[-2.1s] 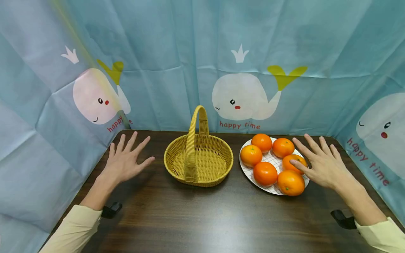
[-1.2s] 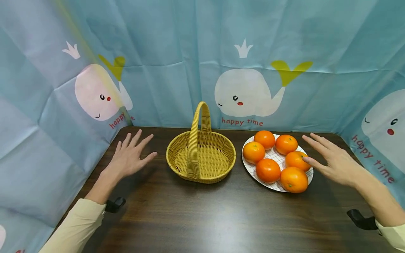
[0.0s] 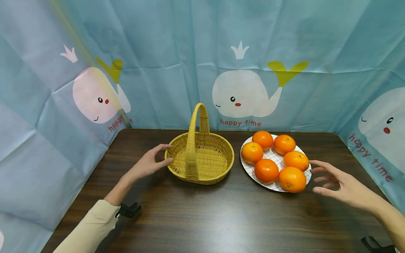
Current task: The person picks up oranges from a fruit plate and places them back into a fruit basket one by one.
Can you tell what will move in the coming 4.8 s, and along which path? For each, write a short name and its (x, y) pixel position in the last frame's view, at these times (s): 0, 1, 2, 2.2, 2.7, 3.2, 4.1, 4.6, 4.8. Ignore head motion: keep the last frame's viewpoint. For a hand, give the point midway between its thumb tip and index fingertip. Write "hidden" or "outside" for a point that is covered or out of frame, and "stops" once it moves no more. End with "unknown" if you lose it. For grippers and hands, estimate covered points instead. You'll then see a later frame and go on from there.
orange: (292, 179) (292, 179) (303, 168) (298, 163) (282, 156) (268, 153) (246, 152) (232, 152) (227, 153)
right hand: (310, 176) (292, 181) (303, 169) (299, 165) (283, 158) (269, 155) (246, 154) (232, 154) (227, 154)

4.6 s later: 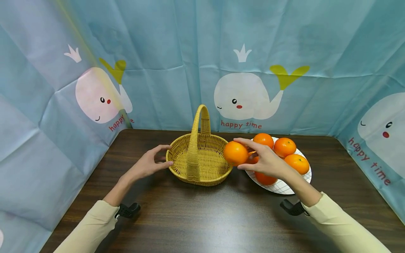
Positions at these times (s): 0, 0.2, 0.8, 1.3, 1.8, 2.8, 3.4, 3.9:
orange: (235, 153) (231, 155) (224, 156) (217, 159) (202, 151) stops
right hand: (233, 155) (228, 156) (221, 157) (222, 158) (248, 156) (272, 164) (267, 172) (265, 173)

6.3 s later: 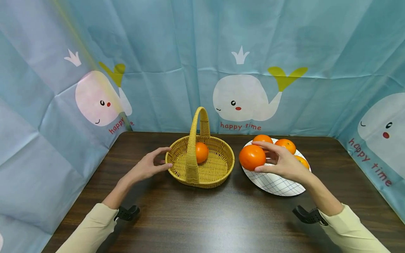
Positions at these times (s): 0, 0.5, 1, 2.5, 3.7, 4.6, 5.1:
dark orange: (252, 157) (247, 156) (238, 157) (214, 165) (205, 170) stops
right hand: (252, 157) (246, 157) (235, 158) (221, 163) (252, 156) stops

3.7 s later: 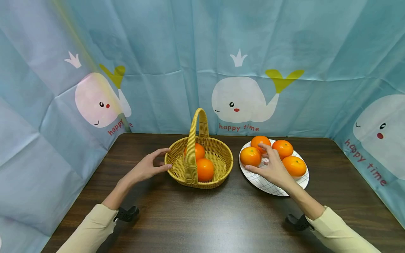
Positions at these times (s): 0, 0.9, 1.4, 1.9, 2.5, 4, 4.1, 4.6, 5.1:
light orange: (251, 157) (248, 159) (248, 159) (249, 156) (248, 149) (226, 153) (225, 154) (218, 158) (215, 161)
right hand: (250, 157) (246, 158) (247, 158) (247, 154) (248, 148) (225, 153) (224, 154) (221, 159) (237, 159)

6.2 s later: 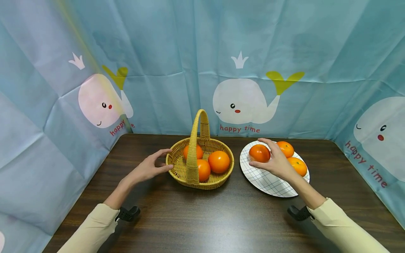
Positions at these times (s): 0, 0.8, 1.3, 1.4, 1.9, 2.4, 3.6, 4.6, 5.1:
dark orange: (259, 154) (257, 155) (256, 153) (256, 153) (257, 154) (254, 153) (232, 155) (218, 166) (212, 172)
right hand: (251, 152) (251, 153) (251, 151) (251, 151) (252, 151) (250, 151) (228, 154) (215, 168) (232, 166)

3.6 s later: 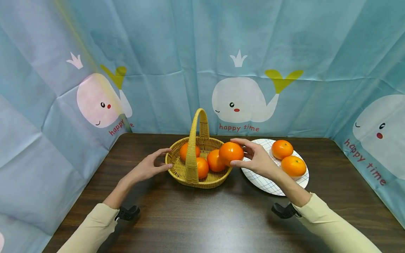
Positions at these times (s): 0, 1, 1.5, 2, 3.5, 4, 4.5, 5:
dark orange: (231, 154) (217, 165) (211, 171) stops
right hand: (228, 152) (214, 167) (232, 165) (245, 166) (289, 149) (292, 160) (289, 165) (290, 165)

